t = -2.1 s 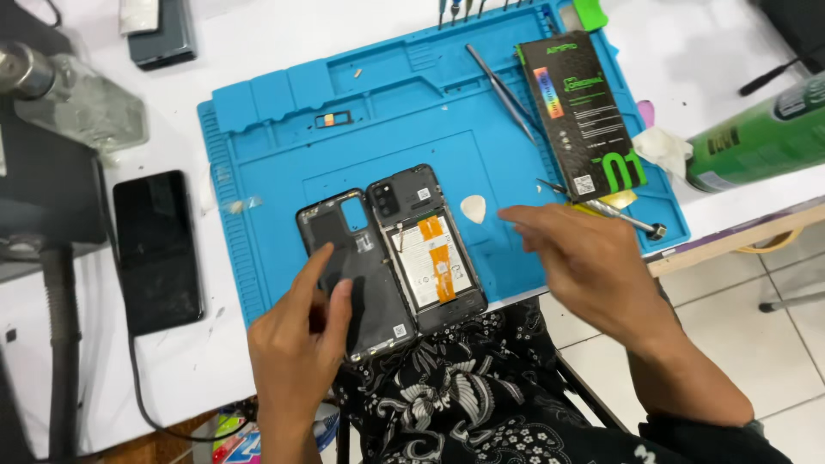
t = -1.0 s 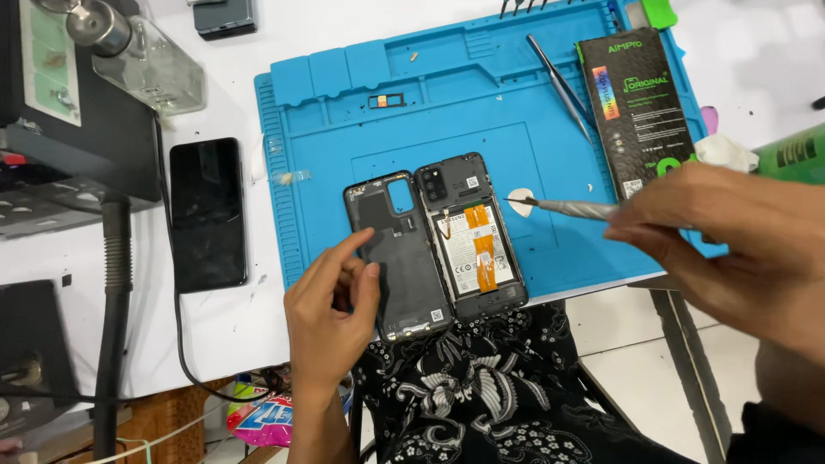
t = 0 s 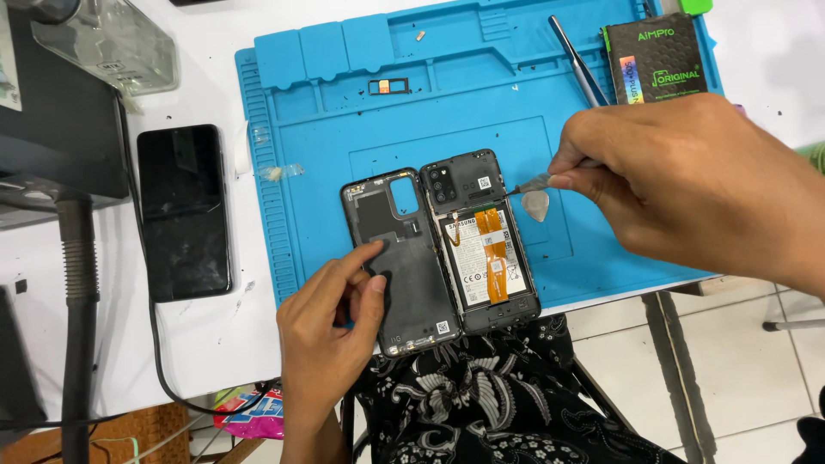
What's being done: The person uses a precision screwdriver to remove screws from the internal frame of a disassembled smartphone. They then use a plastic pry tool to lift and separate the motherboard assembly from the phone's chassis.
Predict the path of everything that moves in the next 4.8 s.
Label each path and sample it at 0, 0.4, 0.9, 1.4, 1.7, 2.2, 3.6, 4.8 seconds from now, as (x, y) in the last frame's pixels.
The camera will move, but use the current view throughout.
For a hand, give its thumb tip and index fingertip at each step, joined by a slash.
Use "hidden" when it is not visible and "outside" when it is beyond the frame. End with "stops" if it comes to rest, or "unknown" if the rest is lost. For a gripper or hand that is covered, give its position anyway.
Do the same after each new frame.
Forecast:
silver precision screwdriver: (570, 171) (572, 160) (541, 172) (552, 174) (539, 179) (525, 197) (544, 187) (593, 179)
right hand: (572, 174)/(582, 179) (572, 168)/(571, 171) (557, 167)/(566, 188) (549, 169)/(602, 176) (546, 172)/(590, 170) (534, 202)/(598, 199) (556, 193)/(631, 178) (587, 197)/(606, 167)

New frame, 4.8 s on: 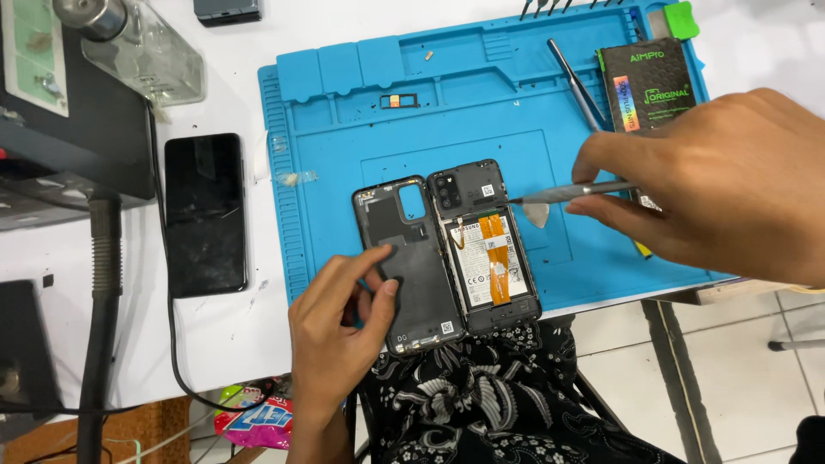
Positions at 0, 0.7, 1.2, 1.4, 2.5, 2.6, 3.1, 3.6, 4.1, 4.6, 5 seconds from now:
silver precision screwdriver: (590, 189) (501, 245) (500, 194) (491, 196) (466, 192) (452, 203) (457, 205) (472, 202) (488, 208) (466, 241) (562, 181)
left hand: (393, 280)/(391, 251) (395, 285)/(394, 285) (381, 282)/(389, 268) (377, 280)/(385, 266) (378, 278)/(386, 266) (379, 278)/(387, 266) (380, 275)/(388, 263) (378, 274)/(386, 262) (379, 276)/(376, 249) (393, 281)/(389, 282) (387, 282)/(399, 269)
right hand: (584, 207)/(603, 180) (511, 267)/(500, 239) (514, 203)/(494, 198) (509, 207)/(496, 202) (456, 219)/(463, 193) (463, 203)/(476, 205) (483, 212)/(475, 205) (492, 224)/(512, 210) (506, 219)/(484, 206) (478, 253)/(452, 241) (583, 185)/(568, 176)

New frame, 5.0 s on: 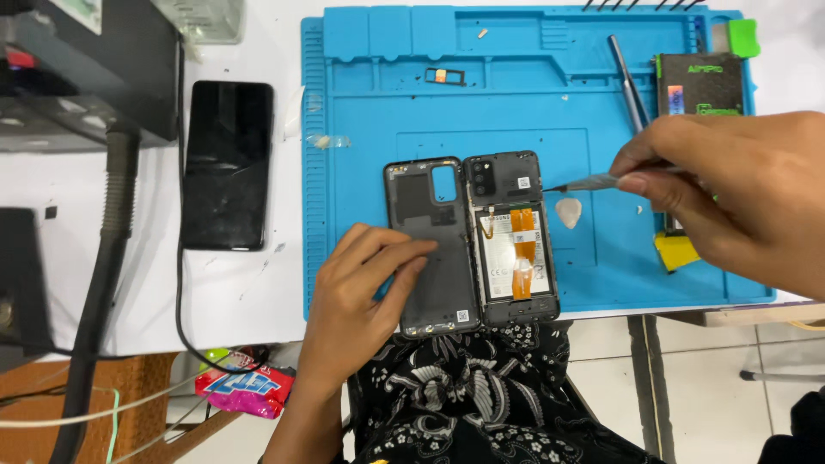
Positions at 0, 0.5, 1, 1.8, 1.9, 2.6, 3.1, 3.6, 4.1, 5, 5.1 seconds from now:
silver precision screwdriver: (616, 178) (615, 165) (601, 159) (607, 156) (597, 162) (593, 167) (535, 207) (549, 178) (527, 153) (508, 151) (490, 160)
left hand: (420, 260)/(433, 248) (424, 255)/(431, 245) (423, 253)/(431, 242) (422, 253)/(430, 245) (422, 253)/(430, 245) (422, 256)/(429, 245) (434, 269)/(425, 243) (425, 266)/(426, 260) (419, 256)/(425, 245) stops
right hand: (639, 185)/(623, 174) (631, 177)/(624, 168) (587, 177)/(606, 158) (603, 179)/(592, 148) (604, 163)/(596, 160) (628, 170)/(590, 174) (552, 218)/(523, 198) (560, 180)/(534, 169) (543, 154)/(536, 158) (498, 175)/(508, 157) (499, 159)/(546, 171)

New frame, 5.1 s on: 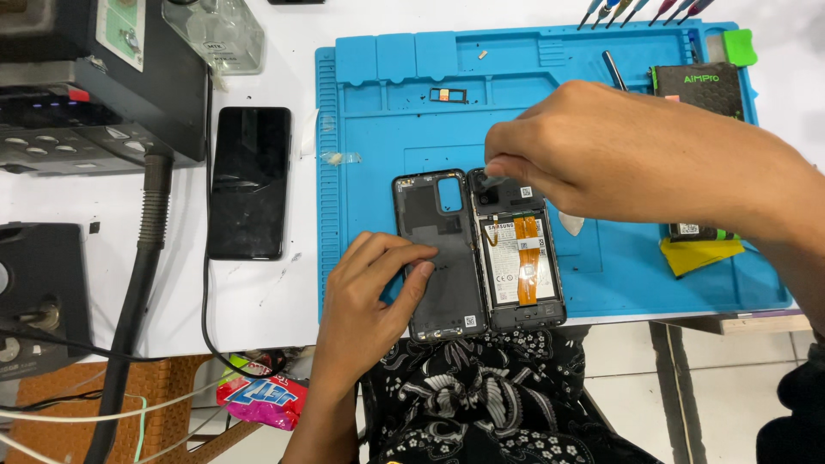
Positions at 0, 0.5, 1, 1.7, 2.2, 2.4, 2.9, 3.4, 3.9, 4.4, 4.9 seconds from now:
silver precision screwdriver: (494, 173) (498, 171) (512, 171) (528, 191) (513, 231) (576, 171) (594, 143) (584, 143) (569, 143) (569, 147) (584, 142)
right hand: (501, 172)/(546, 182) (519, 174)/(511, 167) (505, 203)/(509, 174) (546, 200)/(521, 187) (537, 234)/(505, 221) (594, 181)/(579, 166) (601, 145)/(608, 140) (600, 141)/(604, 147) (584, 121)/(583, 138) (574, 149)/(574, 138) (568, 176)/(564, 146)

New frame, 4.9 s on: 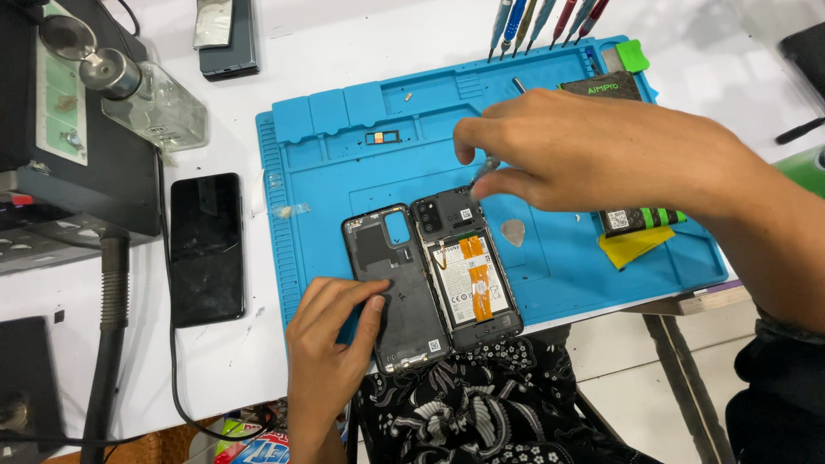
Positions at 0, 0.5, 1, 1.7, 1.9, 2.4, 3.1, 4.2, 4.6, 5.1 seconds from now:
silver precision screwdriver: (490, 165) (486, 168) (481, 174) (484, 172) (493, 168) (436, 245) (485, 167) (465, 179) (472, 171) (476, 163)
right hand: (480, 197)/(476, 170) (511, 169)/(483, 170) (479, 182)/(498, 178) (500, 162)/(507, 173) (504, 165)/(505, 172) (436, 248)/(434, 250) (488, 173)/(483, 168) (473, 164)/(482, 175) (458, 166)/(493, 171) (467, 197)/(464, 166)

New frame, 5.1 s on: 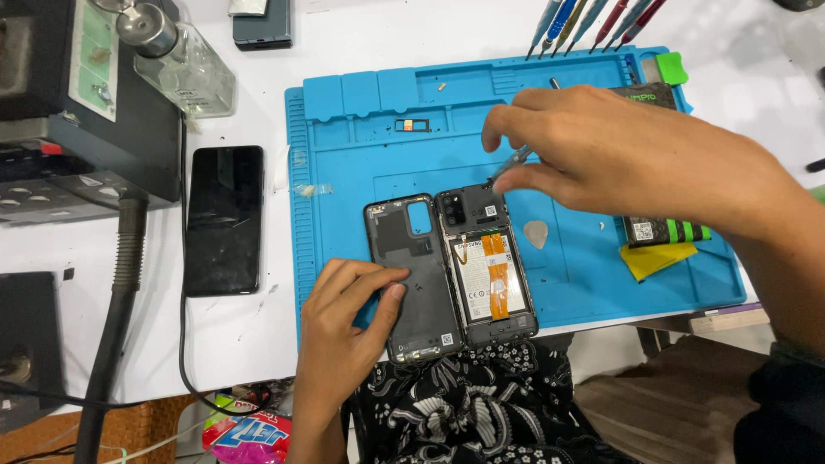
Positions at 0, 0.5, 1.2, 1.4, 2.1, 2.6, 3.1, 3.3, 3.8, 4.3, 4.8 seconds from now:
silver precision screwdriver: (517, 159) (519, 160) (542, 166) (531, 184) (467, 241) (514, 162) (499, 162) (492, 166) (482, 171) (485, 170) (495, 164)
left hand: (400, 286)/(408, 276) (400, 284)/(407, 275) (398, 285)/(405, 275) (397, 285)/(402, 275) (400, 291)/(396, 288) (396, 289)/(404, 278) stops
right hand: (505, 192)/(502, 161) (533, 175)/(508, 158) (546, 179)/(532, 166) (538, 193)/(516, 184) (481, 250)/(458, 238) (518, 169)/(514, 161) (507, 164)/(500, 163) (487, 162)/(499, 166) (492, 157)/(491, 171) (482, 161)/(490, 169) (485, 176)/(488, 156)

